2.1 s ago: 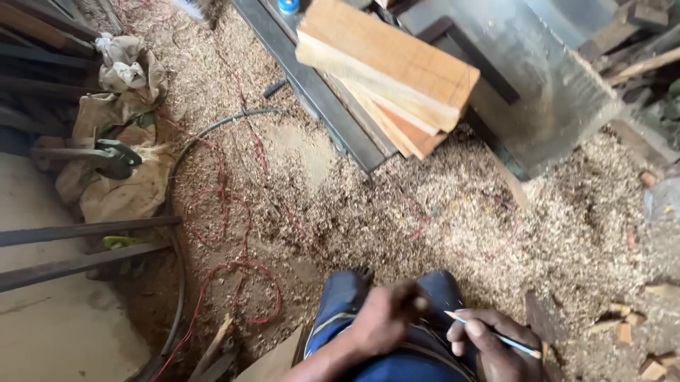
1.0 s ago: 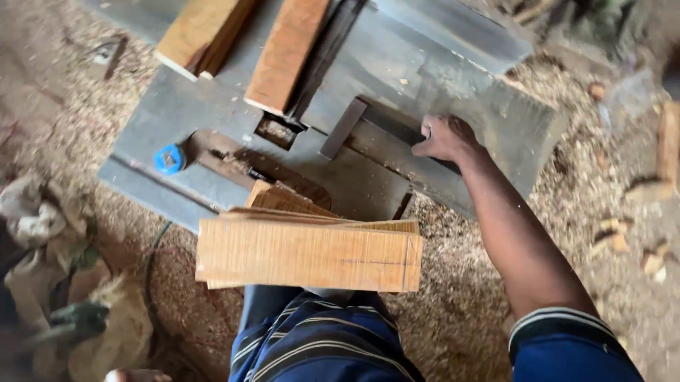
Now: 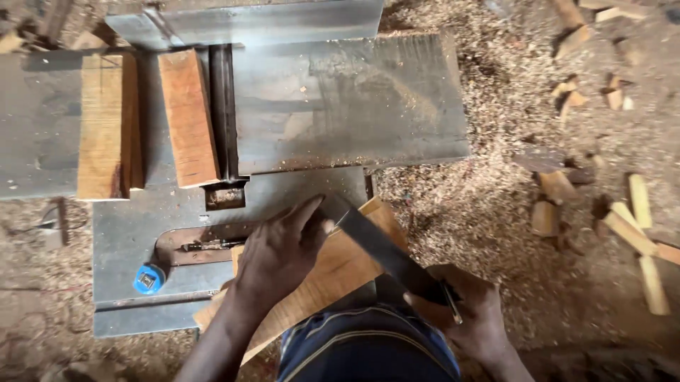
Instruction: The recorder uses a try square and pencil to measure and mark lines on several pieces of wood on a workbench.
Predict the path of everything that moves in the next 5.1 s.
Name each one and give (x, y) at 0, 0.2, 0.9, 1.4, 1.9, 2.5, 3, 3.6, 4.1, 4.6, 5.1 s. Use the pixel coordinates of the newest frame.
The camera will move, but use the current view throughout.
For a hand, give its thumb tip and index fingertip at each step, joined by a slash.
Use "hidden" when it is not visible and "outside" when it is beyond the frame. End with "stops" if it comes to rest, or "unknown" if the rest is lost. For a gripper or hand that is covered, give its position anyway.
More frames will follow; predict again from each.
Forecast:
pencil: (453, 303) (457, 294) (454, 286) (464, 275) (446, 239) (454, 235) (544, 267) (481, 256) (464, 247) (462, 252) (461, 253)
metal try square: (372, 242) (387, 243) (397, 236) (397, 228) (406, 228) (406, 228) (419, 237) (443, 236) (435, 242) stops
orange wooden board: (313, 281) (313, 281) (313, 281) (313, 281) (313, 281) (313, 281) (340, 268) (354, 269) (343, 270) stops
left hand: (329, 226)/(320, 193) (342, 234)/(324, 221) (384, 237)/(335, 198) (386, 234)/(343, 203) (384, 233)/(350, 197) (385, 232)/(353, 195) (387, 214)/(360, 180) (424, 212)/(430, 148) (418, 218)/(419, 150) stops
right hand: (416, 292)/(423, 279) (423, 290)/(430, 272) (425, 285)/(429, 265) (437, 264)/(433, 245) (428, 236)/(430, 232) (429, 231)/(431, 233) (517, 265)/(515, 263) (470, 247)/(463, 238) (454, 240)/(452, 230) stops

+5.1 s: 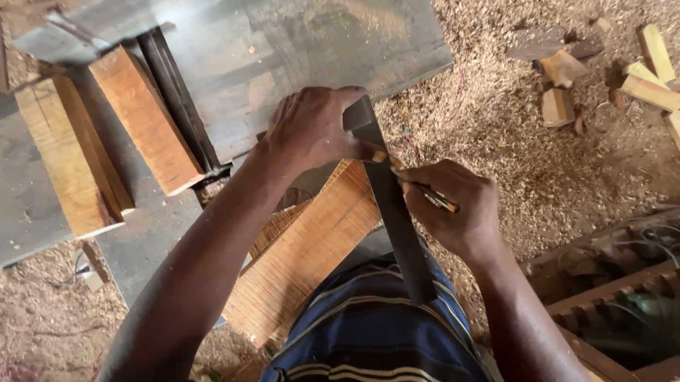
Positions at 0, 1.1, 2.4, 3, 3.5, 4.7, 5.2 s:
pencil: (427, 192) (289, 62) (431, 210) (401, 185) (397, 190) hidden hidden
metal try square: (387, 191) (146, 309) (378, 196) (375, 199) (373, 203) (377, 189) (381, 193)
orange wooden board: (308, 249) (290, 127) (323, 63) stops
left hand: (380, 166)/(357, 91) (44, 312)/(42, 299) (355, 182)/(327, 155) (355, 185)/(329, 168) (352, 185)/(325, 166) (365, 228)/(335, 171) (376, 226)/(347, 202)
right hand: (413, 179)/(408, 175) (322, 172)/(284, 103) (420, 206)/(419, 200) (383, 181)/(382, 177) (378, 184)/(378, 181) (441, 180)/(433, 174) (443, 181)/(437, 175)

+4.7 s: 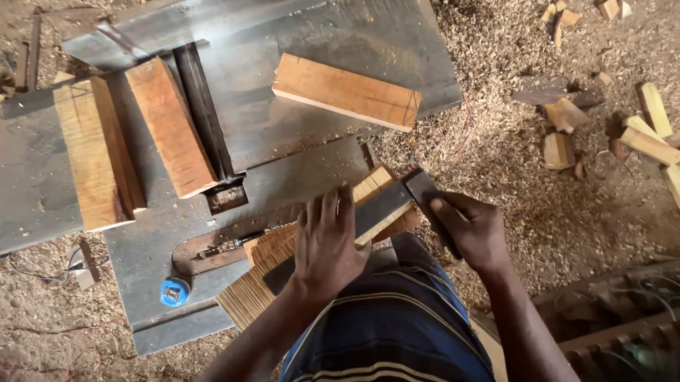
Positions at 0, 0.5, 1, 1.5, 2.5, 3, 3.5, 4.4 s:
pencil: hidden hidden (462, 177) (411, 173) (467, 198) (469, 189) (433, 200) (471, 197)
metal try square: (380, 207) (384, 211) (385, 204) (377, 211) (387, 202) (373, 194) (374, 191) (381, 188)
left hand: (367, 242)/(345, 187) (378, 240)/(353, 217) (376, 236)/(354, 217) (379, 238)/(358, 220) (365, 217)/(355, 209) (350, 208)/(348, 198) (351, 204)/(349, 197) (355, 202)/(358, 199)
right hand: (440, 204)/(432, 197) (442, 204)/(436, 199) (449, 179)/(435, 176) (398, 176)/(401, 183) (443, 188)/(441, 179) (448, 171)/(446, 165) (417, 192)/(423, 192) (432, 183)/(437, 188)

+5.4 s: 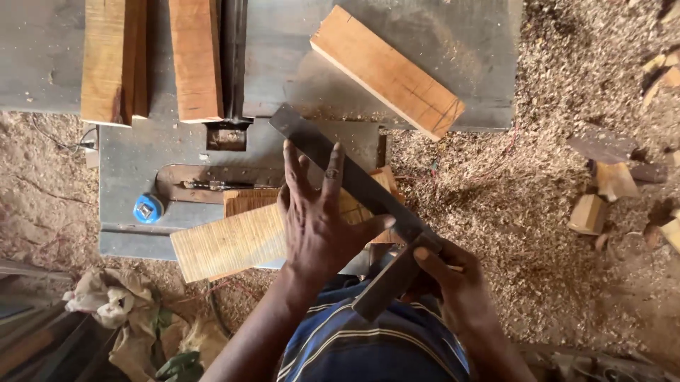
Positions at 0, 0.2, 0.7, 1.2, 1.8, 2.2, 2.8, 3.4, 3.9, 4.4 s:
pencil: (445, 262) (443, 265) (467, 230) (405, 200) (442, 221) (443, 229) (444, 242) (415, 224) (412, 220) (405, 257)
metal try square: (372, 195) (366, 196) (365, 195) (361, 195) (368, 203) (396, 196) (344, 222) (355, 220) (359, 220) (364, 221)
left hand: (388, 226)/(336, 144) (386, 229)/(343, 147) (387, 227)/(348, 148) (382, 223)/(344, 149) (384, 226)/(343, 151) (426, 283)/(387, 216) (340, 183)/(311, 144) (374, 181)/(336, 127) (378, 183)/(340, 129) (383, 171)/(337, 116)
right hand: (421, 254)/(410, 251) (416, 251)/(403, 247) (458, 218)/(454, 215) (392, 194)/(390, 189) (416, 213)/(413, 209) (436, 258)/(433, 245) (431, 230)/(430, 221) (404, 211)/(400, 209) (399, 207)/(397, 204) (391, 236)/(391, 252)

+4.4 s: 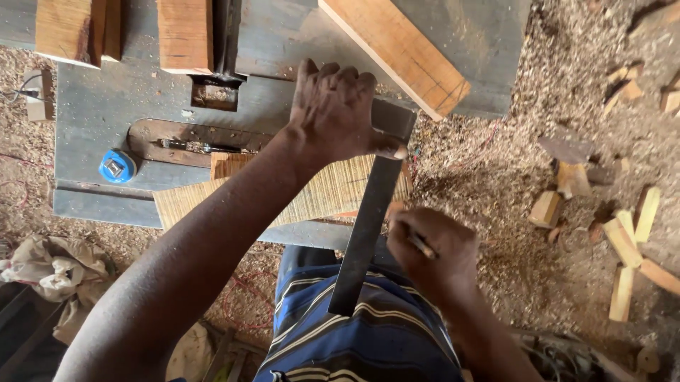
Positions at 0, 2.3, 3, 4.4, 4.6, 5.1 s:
pencil: (418, 241) hidden (498, 207) (386, 208) (458, 273) hidden
metal try square: (375, 202) hidden (272, 215) (359, 207) (366, 211) (395, 143)
reddish-orange wooden board: (185, 32) (179, 13) (224, 215) stops
right hand: (404, 219)/(403, 235) (272, 69)/(282, 37) (429, 237)/(465, 158) (373, 194)/(375, 187) (433, 249)/(431, 238) (488, 214)/(496, 195)

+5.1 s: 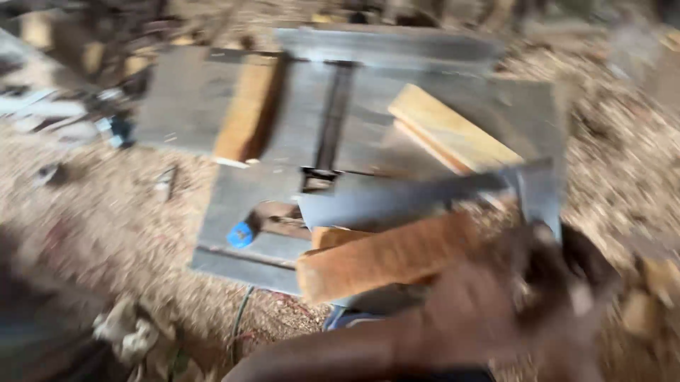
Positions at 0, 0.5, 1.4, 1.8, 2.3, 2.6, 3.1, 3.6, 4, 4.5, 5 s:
pencil: hidden hidden (491, 217) (455, 207) (484, 197) (491, 214) (502, 244) (506, 246) (491, 243) (436, 257) hidden
metal try square: (462, 189) (432, 234) (434, 230) (430, 232) (434, 227) (435, 230) (422, 218) (421, 217) (422, 212) stops
left hand: (551, 314)/(531, 238) (415, 258)/(405, 220) (416, 257)/(411, 240) (414, 257)/(413, 238) (414, 255)/(414, 234) (422, 255)/(411, 232) (401, 222)/(400, 217) (402, 218)/(401, 219) (402, 216)/(402, 216) (411, 219)/(402, 214) (403, 216)/(402, 213)
right hand: (537, 245)/(539, 231) (495, 247)/(482, 255) (487, 211)/(482, 210) (446, 208)/(448, 208) (470, 204)/(474, 209) (503, 240)/(498, 236) (481, 229)/(477, 226) (485, 230)/(480, 230) (493, 230)/(489, 225) (437, 241)/(438, 235) (477, 203)/(478, 201)

